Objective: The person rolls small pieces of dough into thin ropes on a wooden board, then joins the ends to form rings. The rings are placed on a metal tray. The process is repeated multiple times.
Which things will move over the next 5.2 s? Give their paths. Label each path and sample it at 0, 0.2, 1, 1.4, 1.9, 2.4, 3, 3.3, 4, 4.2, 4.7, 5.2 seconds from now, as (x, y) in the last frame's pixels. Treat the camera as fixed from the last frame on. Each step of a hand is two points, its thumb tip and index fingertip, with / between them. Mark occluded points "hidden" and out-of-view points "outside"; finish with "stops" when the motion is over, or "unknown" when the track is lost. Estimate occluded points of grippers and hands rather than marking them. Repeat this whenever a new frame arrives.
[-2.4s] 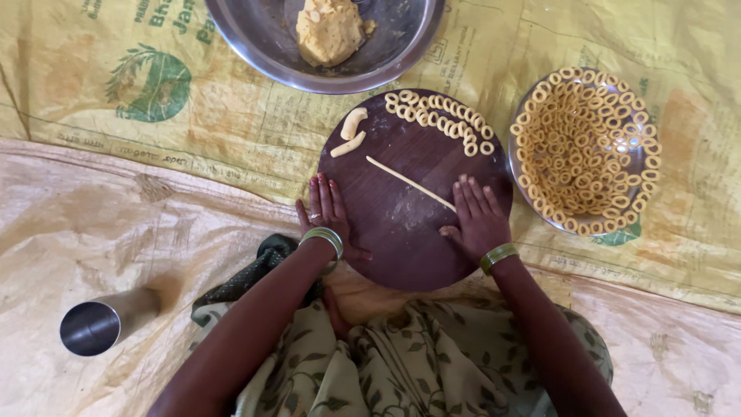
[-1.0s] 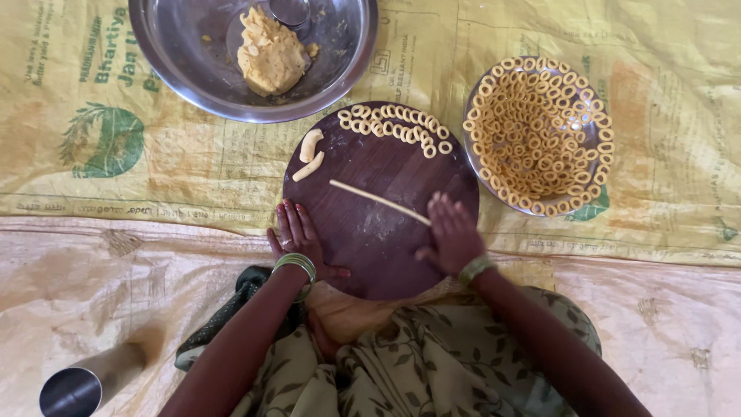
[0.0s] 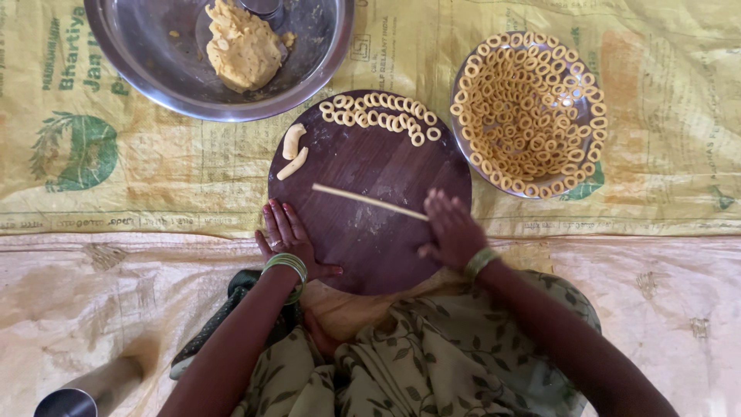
long thin dough rope: (377, 203) (384, 194) (382, 213) (377, 222) (359, 220) (342, 205) (344, 215) (354, 191) (361, 196) (358, 224) (367, 204) (374, 182)
left hand: (342, 273)/(284, 203) (342, 274)/(283, 203) (341, 273)/(281, 202) (310, 210)/(315, 193) (288, 199)/(284, 192) (354, 265)/(307, 221) (351, 273)/(274, 219) stops
right hand: (416, 252)/(430, 198) (426, 233)/(442, 183) (425, 269)/(435, 216) (441, 253)/(441, 230) (430, 236)/(428, 225) (394, 249)/(402, 200) (399, 273)/(408, 220) (408, 237)/(423, 187) (416, 259)/(432, 205) (416, 288)/(429, 235) (426, 270)/(441, 219) (446, 224)/(472, 185)

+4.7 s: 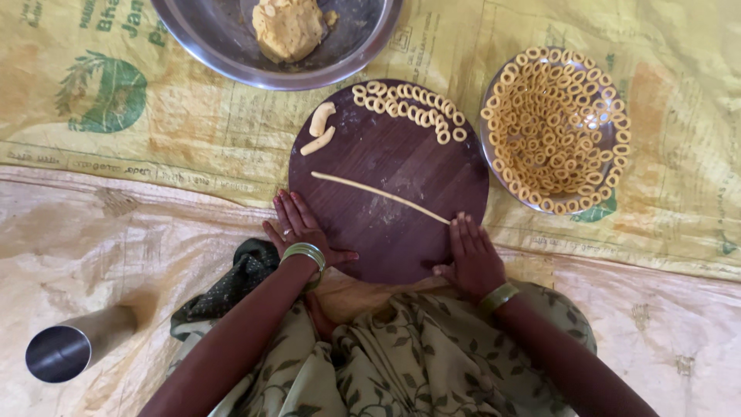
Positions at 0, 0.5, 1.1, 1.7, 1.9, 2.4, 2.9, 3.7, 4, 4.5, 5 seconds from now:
long thin dough rope: (386, 195) (396, 174) (397, 176) (396, 169) (387, 203) (395, 190) (393, 183) (408, 177) (401, 186) (396, 202) (400, 185)
right hand: (434, 268)/(456, 221) (461, 227)/(492, 193) (433, 229)/(454, 184) (431, 232)/(447, 184) (429, 278)/(438, 229) (438, 229)/(460, 187) (463, 214)/(465, 209) (428, 236)/(447, 191) (424, 247)/(442, 202) (418, 277)/(430, 227) (411, 238)/(427, 188)

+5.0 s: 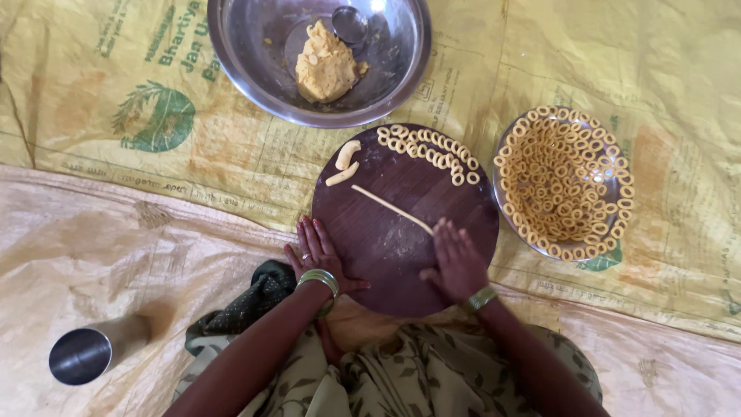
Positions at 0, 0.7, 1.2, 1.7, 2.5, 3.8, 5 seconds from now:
long thin dough rope: (413, 219) (411, 231) (413, 226) (401, 243) (405, 229) (402, 244) (414, 221)
right hand: (421, 271)/(439, 224) (409, 291)/(425, 243) (408, 262)/(427, 219) (394, 300)/(409, 249) (390, 269)/(408, 225) (415, 258)/(426, 229) (436, 259)/(457, 220)

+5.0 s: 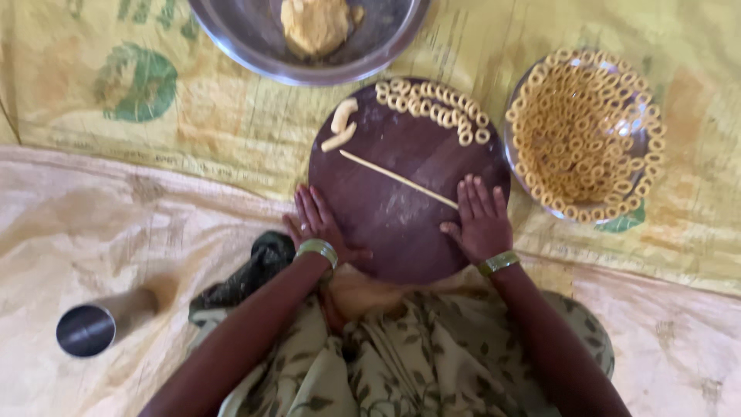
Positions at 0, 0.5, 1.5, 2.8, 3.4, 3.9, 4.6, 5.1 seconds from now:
long thin dough rope: (417, 186) (410, 198) (414, 179) (401, 214) (404, 214) (416, 211) (407, 216) (410, 210)
right hand: (440, 225)/(463, 183) (435, 243)/(453, 199) (422, 214)/(434, 165) (450, 229)/(460, 202) (483, 236)/(483, 235) (409, 257)/(420, 210) (383, 267)/(390, 217) (381, 253)/(390, 202)

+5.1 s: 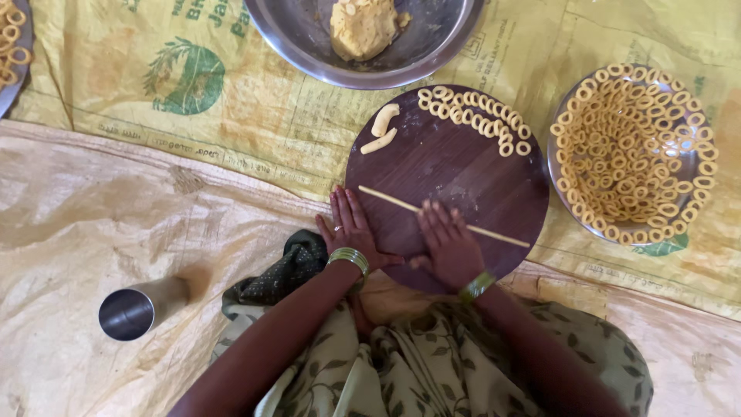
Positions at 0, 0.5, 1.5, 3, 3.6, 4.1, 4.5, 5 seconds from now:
long thin dough rope: (443, 219) (451, 202) (459, 211) (450, 218) (444, 222) (449, 215) (454, 211) (452, 205)
left hand: (403, 263)/(346, 191) (402, 267)/(346, 193) (398, 263)/(343, 189) (400, 260)/(343, 187) (388, 249)/(345, 181) (389, 257)/(342, 192) (389, 275)/(340, 196) (388, 271)/(341, 196)
right hand: (410, 260)/(423, 209) (438, 205)/(459, 168) (501, 237)/(507, 225) (405, 264)/(418, 212) (383, 264)/(396, 208) (377, 244)/(390, 191) (379, 206)/(400, 159) (370, 208)/(387, 162)

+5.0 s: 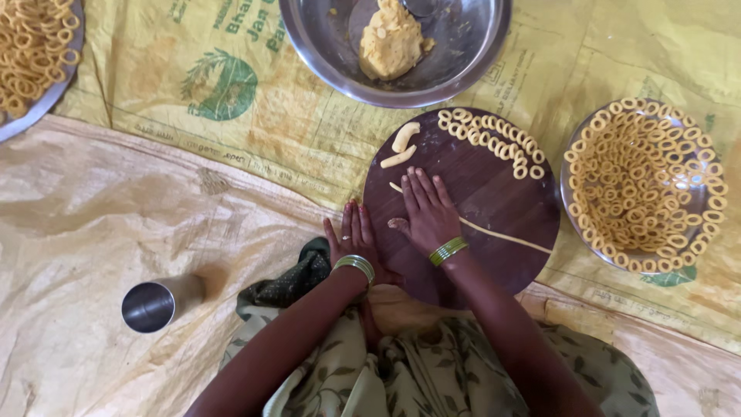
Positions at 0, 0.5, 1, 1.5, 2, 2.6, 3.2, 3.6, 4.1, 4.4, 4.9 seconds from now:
long thin dough rope: (468, 222) (464, 221) (467, 224) (471, 230) (503, 235) (475, 220) (448, 195) (428, 197) (442, 197) (445, 200) (453, 206)
left hand: (402, 283)/(360, 208) (403, 282)/(360, 207) (404, 284)/(366, 213) (406, 273)/(382, 216) (407, 283)/(389, 225) (460, 300)/(452, 287) (449, 226)/(452, 219) (424, 231)/(427, 227) (426, 235)/(427, 227) (427, 240)/(425, 216) (429, 251)/(423, 199)
right hand: (388, 220)/(407, 177) (382, 223)/(394, 180) (375, 239)/(383, 191) (394, 204)/(393, 193) (541, 190)/(545, 171) (523, 239)/(532, 225) (470, 244)/(467, 233) (452, 239)/(447, 235) (441, 247)/(433, 240) (440, 248)/(436, 240) (452, 253)/(453, 237)

